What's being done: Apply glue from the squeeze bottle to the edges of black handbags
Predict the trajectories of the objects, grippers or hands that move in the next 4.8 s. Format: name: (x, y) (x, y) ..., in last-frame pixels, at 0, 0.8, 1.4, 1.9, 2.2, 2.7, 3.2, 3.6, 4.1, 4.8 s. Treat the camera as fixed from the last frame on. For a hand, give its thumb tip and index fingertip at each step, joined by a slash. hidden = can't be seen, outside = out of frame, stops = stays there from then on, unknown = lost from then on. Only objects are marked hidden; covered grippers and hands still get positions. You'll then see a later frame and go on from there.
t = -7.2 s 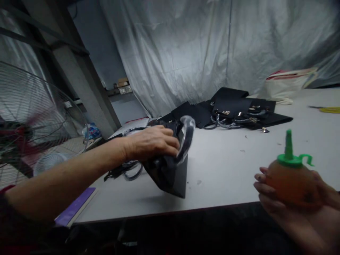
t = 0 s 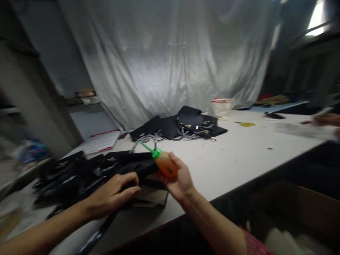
glue squeeze bottle with green nozzle: (166, 164) (173, 168) (213, 189) (231, 197) (231, 189) (215, 181) (212, 181) (212, 180) (215, 179) (215, 189)
black handbag with wrapped handles: hidden (136, 182) (136, 178) (150, 192) (157, 199) (160, 213) (160, 218) (158, 221) (158, 222) (158, 218)
right hand: (168, 154)/(165, 155) (176, 155)/(173, 156) (212, 179)/(211, 175) (228, 186)/(222, 182) (225, 182)/(229, 178) (208, 178)/(214, 173) (205, 178)/(211, 174) (206, 176)/(212, 173) (208, 174)/(213, 172) (207, 186)/(212, 181)

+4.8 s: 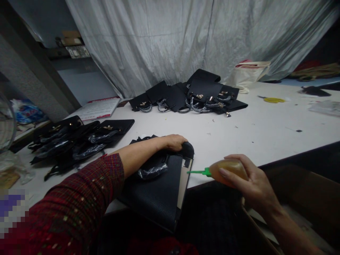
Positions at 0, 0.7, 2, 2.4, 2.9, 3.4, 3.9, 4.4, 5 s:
glue squeeze bottle with green nozzle: (228, 171) (228, 178) (228, 213) (229, 213) (232, 212) (238, 215) (229, 189) (222, 186) (219, 184)
black handbag with wrapped handles: (157, 186) (156, 187) (158, 185) (157, 184) (156, 184) (152, 185) (153, 157) (150, 174) (150, 175)
left hand: (181, 149)/(186, 151) (181, 150)/(188, 152) (183, 149)/(189, 151) (184, 149)/(189, 151) (183, 149)/(188, 152) (183, 145)/(185, 147) (174, 122)/(176, 121) (171, 140)/(172, 143) (166, 143)/(170, 147)
right hand: (220, 167)/(224, 161) (221, 176)/(226, 168) (218, 208)/(219, 192) (221, 209)/(222, 198) (224, 208)/(225, 197) (225, 207)/(227, 196) (221, 187)/(227, 175) (214, 180)/(218, 175) (213, 178)/(217, 173)

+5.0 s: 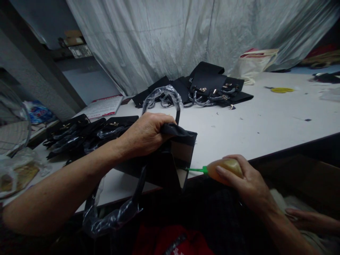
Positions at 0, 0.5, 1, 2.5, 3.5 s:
glue squeeze bottle with green nozzle: (224, 171) (225, 173) (225, 182) (228, 186) (229, 193)
black handbag with wrapped handles: (158, 161) (158, 163) (157, 164) (159, 168) (152, 178)
left hand: (172, 132)/(176, 136) (170, 133)/(176, 136) (167, 136)/(176, 138) (163, 153)/(174, 155) (156, 187)/(169, 186)
right hand: (218, 165)/(222, 162) (219, 170)/(224, 164) (218, 177)/(220, 170) (220, 181)/(223, 175) (223, 191)/(228, 180)

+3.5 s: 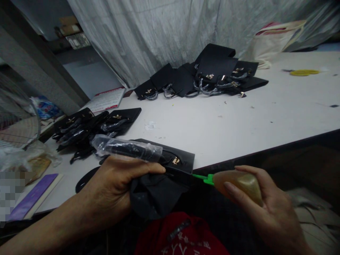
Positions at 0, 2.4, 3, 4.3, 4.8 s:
glue squeeze bottle with green nozzle: (236, 186) (236, 199) (237, 200) (236, 212) (239, 200)
black handbag with wrapped handles: (154, 170) (156, 173) (160, 175) hidden (157, 182)
left hand: (158, 180)/(172, 178) (143, 194)/(161, 184) (160, 197)/(179, 188) unknown
right hand: (230, 183)/(236, 172) (224, 192)/(226, 181) (227, 193)/(232, 183) (228, 204)/(232, 192) (228, 197)/(234, 186)

